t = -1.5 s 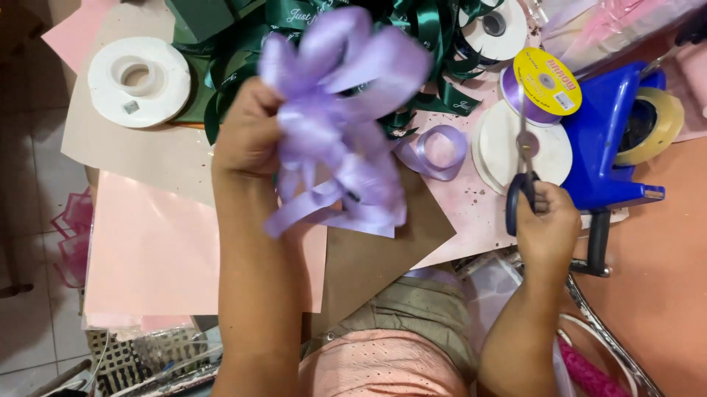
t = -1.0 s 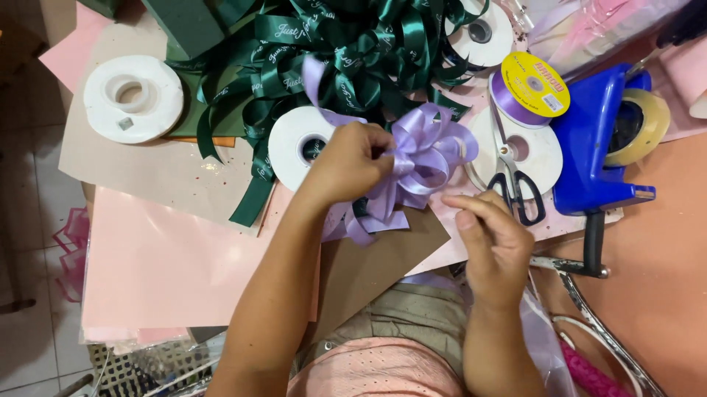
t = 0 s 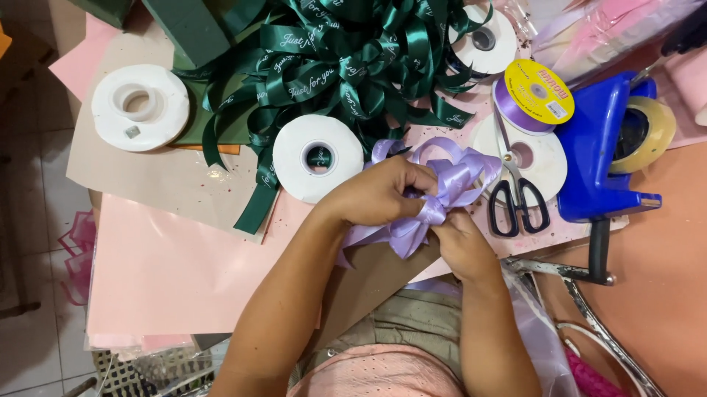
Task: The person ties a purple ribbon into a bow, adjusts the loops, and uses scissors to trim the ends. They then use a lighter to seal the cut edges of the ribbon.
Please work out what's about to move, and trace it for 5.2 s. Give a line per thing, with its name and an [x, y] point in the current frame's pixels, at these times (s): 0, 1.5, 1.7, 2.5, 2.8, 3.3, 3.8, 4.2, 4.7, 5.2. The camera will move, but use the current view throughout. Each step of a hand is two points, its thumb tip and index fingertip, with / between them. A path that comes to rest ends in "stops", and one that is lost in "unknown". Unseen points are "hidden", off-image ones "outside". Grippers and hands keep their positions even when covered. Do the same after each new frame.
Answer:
lavender ribbon bow: [439, 198] [468, 193] [466, 192] [444, 186] [443, 187] [426, 177] [428, 180] [436, 187] stops
left hand: [424, 207]/[443, 210] [449, 209]/[454, 201] [446, 205]/[450, 197] [430, 188]/[437, 190] [429, 190]/[439, 193] [414, 182]/[411, 192] [419, 184]/[407, 192] [420, 188]/[432, 186] [418, 190]/[431, 182] [421, 188]/[432, 179]
right hand: [422, 214]/[415, 233] [435, 209]/[443, 199] [441, 211]/[447, 208] [461, 196]/[460, 188] [456, 199]/[453, 200] [612, 211]/[591, 246] outside/[702, 300] [466, 222]/[479, 196] [457, 206]/[497, 179] [473, 201]/[457, 177]

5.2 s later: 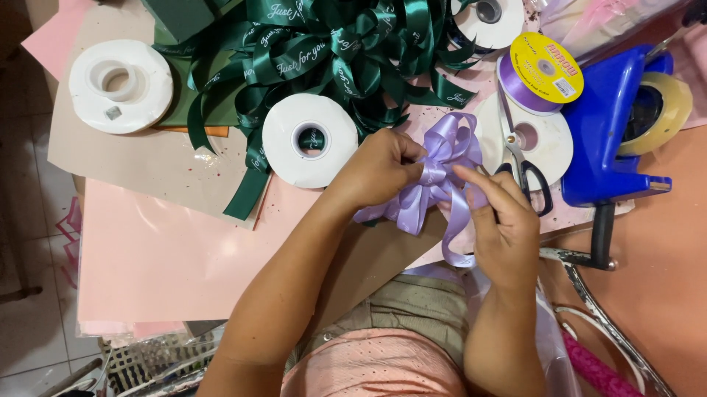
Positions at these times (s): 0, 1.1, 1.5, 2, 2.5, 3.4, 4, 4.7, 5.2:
left hand: [420, 172]/[432, 162] [418, 170]/[429, 159] [415, 166]/[425, 158] [414, 165]/[423, 158] [417, 167]/[427, 159] [417, 168]/[428, 156] [418, 172]/[433, 164] [430, 175]/[442, 175] [427, 167]/[441, 161]
right hand: [474, 186]/[457, 160] [463, 189]/[454, 165] [457, 186]/[457, 173] [463, 188]/[456, 183] [452, 199]/[462, 176] [449, 191]/[460, 173] [447, 182]/[450, 178] [438, 181]/[488, 156] [443, 181]/[439, 181]

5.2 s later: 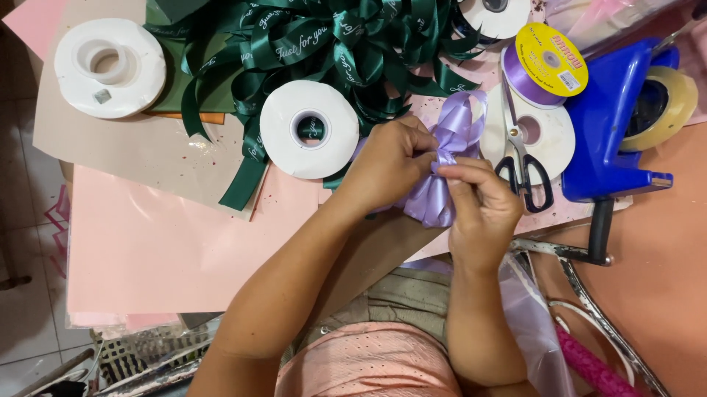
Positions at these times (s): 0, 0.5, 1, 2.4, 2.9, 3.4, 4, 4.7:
lavender ribbon bow: [445, 160] [446, 151] [437, 144] [435, 144] [431, 139] [431, 143] stops
magenta patterned wrapping roll: [593, 365] [593, 365] [593, 365] hidden hidden outside [615, 225] [614, 228]
left hand: [432, 158]/[446, 152] [429, 153]/[440, 147] [414, 146]/[400, 159] [414, 140]/[423, 135] [408, 135]/[416, 131] [411, 134]/[423, 129] [422, 141]/[430, 141] [410, 142]/[424, 141]
right hand: [448, 173]/[444, 173] [449, 176]/[455, 177] [644, 337]/[676, 337] unknown

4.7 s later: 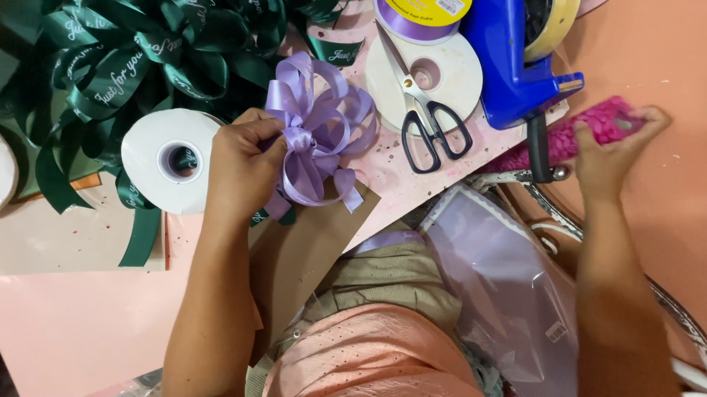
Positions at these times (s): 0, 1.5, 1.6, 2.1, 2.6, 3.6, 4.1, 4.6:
lavender ribbon bow: [315, 132] [314, 131] [316, 130] [316, 129] [316, 132] [321, 136] [311, 142] [300, 128]
magenta patterned wrapping roll: [563, 139] [609, 174] [606, 169] [576, 164] [594, 194] [585, 227] [523, 272] [523, 272]
right hand: [590, 132]/[637, 117] [702, 161]/[702, 168] [680, 160]/outside [617, 155]/[667, 146] [654, 193]/[680, 191] [669, 226]/[694, 235] [301, 201]/[317, 176] [374, 281]/[373, 274]

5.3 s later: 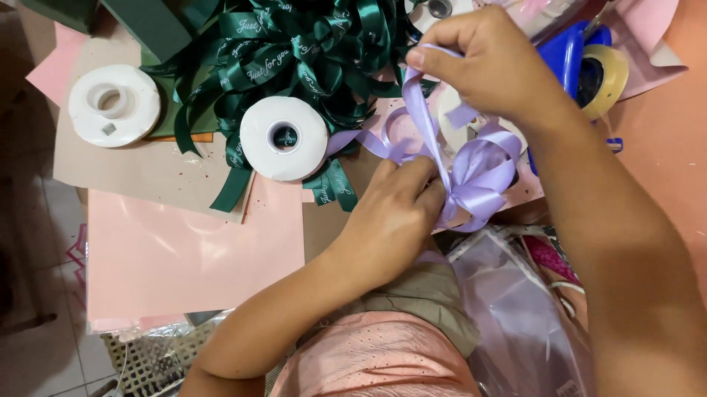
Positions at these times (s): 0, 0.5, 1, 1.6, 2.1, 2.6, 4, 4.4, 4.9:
lavender ribbon bow: [470, 182] [466, 178] [458, 203] [471, 182] [407, 142] [409, 156] [463, 208] [450, 215] [449, 226]
left hand: [428, 199]/[423, 210] [432, 186]/[418, 200] [431, 201]/[451, 160] [457, 196]/[475, 195] [398, 143]/[401, 145] [395, 152]/[408, 142] [468, 214]/[485, 222] [453, 215]/[465, 224] [442, 238]/[451, 225]
right hand: [411, 55]/[418, 73] [431, 319]/[439, 310] [380, 150]/[382, 166] [422, 191]/[417, 182] [441, 138]/[404, 136] [438, 189]/[422, 147] [442, 217]/[435, 202] [441, 226]/[432, 204] [447, 249]/[436, 214]

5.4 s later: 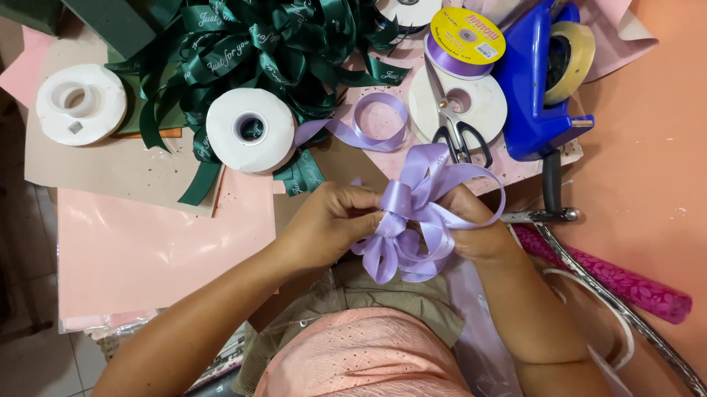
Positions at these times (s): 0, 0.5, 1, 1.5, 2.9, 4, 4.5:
lavender ribbon bow: [414, 213] [418, 227] [412, 232] [429, 284] [390, 287] [375, 284] [376, 282]
left hand: [398, 219]/[405, 211] [407, 229]/[412, 217] [400, 232]/[413, 219] [416, 277]/[430, 272] [396, 307]/[430, 244] [379, 262]/[366, 280] [380, 264]/[367, 281]
right hand: [410, 237]/[400, 198] [407, 240]/[410, 216] [409, 232]/[427, 243] [437, 252]/[429, 264] [385, 290]/[388, 283] [388, 277]/[388, 259] [395, 249]/[385, 243]

